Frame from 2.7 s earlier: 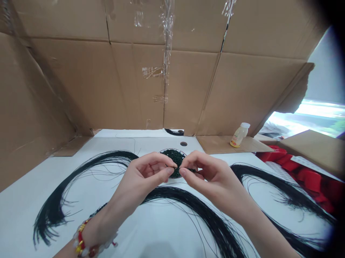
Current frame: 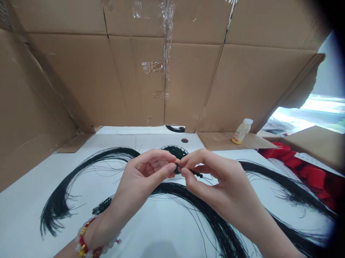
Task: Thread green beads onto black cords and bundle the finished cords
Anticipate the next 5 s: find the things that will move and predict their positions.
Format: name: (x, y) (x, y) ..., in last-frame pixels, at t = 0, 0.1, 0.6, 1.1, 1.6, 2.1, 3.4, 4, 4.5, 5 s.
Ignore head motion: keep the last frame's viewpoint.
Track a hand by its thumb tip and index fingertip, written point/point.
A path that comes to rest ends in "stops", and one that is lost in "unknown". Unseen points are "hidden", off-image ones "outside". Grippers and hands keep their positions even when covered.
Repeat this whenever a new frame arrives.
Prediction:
black cord with green beads: (197, 174) (196, 174) (193, 171) (196, 164) (221, 141) (221, 144) (173, 158) (177, 159) (180, 171) (176, 180)
left hand: (179, 164)/(176, 163) (178, 164)/(176, 164) (177, 164)/(176, 173) (170, 158)/(171, 160) (177, 169)/(176, 170) (177, 172)/(175, 175) (158, 152)/(155, 165) (163, 157)/(161, 165) (168, 176)/(169, 175) (169, 184)/(169, 194)
right hand: (185, 174)/(183, 178) (184, 172)/(182, 178) (180, 169)/(184, 175) (194, 151)/(200, 158) (218, 126)/(218, 132) (217, 128)/(220, 137) (183, 162)/(187, 168) (185, 164)/(192, 169) (185, 171)/(193, 174) (180, 181)/(189, 181)

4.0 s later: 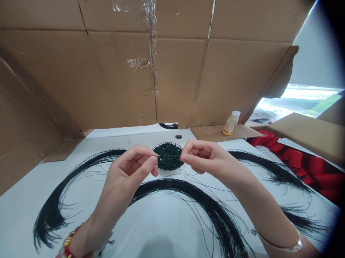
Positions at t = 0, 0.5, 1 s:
black cord with green beads: (170, 156) (173, 167) (171, 176)
left hand: (156, 156)/(155, 164) (162, 173)/(163, 173) (164, 181)/(165, 190)
right hand: (177, 160)/(185, 164) (179, 167)/(186, 168) (174, 177)/(183, 176)

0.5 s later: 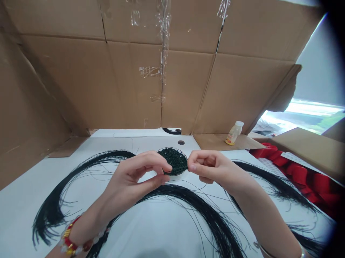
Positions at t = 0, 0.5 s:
black cord with green beads: (180, 171) (176, 180)
left hand: (169, 175)/(170, 175) (169, 184)/(169, 193)
right hand: (185, 171)/(191, 173) (179, 180)/(187, 181)

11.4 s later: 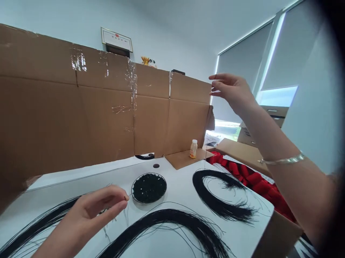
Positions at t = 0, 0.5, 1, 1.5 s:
thin black cord: (208, 136) (115, 192) (107, 186) (96, 185)
left hand: (130, 198)/(124, 207) (111, 186)/(111, 193) (106, 185)/(105, 191) (90, 187)/(90, 194)
right hand: (210, 85)/(205, 82) (118, 184)/(111, 190) (110, 187)/(111, 194) (93, 192)/(102, 193)

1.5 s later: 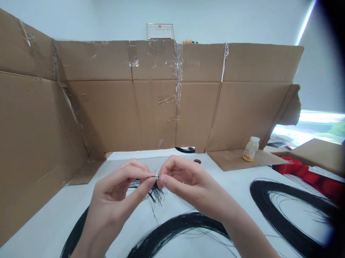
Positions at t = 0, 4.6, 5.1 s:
left hand: (152, 178)/(153, 185) (197, 189)/(194, 183) (195, 188)/(193, 184)

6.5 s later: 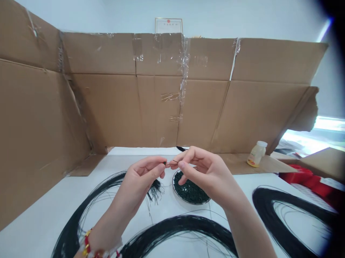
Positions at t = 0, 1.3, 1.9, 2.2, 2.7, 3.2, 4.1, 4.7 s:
thin black cord: (175, 164) (172, 171) (172, 172) (172, 172) (173, 172) (173, 174) (173, 181) (261, 203)
small green bead: (165, 163) (165, 171) (164, 170) (165, 170) (165, 170) (167, 173) (171, 180) (230, 154)
left hand: (168, 165)/(167, 163) (166, 172)/(163, 170) (167, 171)/(164, 169) (166, 171)/(164, 169) (166, 172)/(164, 170) (168, 173)/(168, 173) (171, 178)/(171, 179) outside
right hand: (176, 163)/(184, 173) (174, 172)/(184, 182) (175, 179)/(188, 187) (174, 178)/(184, 185) (175, 178)/(186, 185) (173, 179)/(183, 186) (173, 183)/(181, 189) (231, 156)/(236, 165)

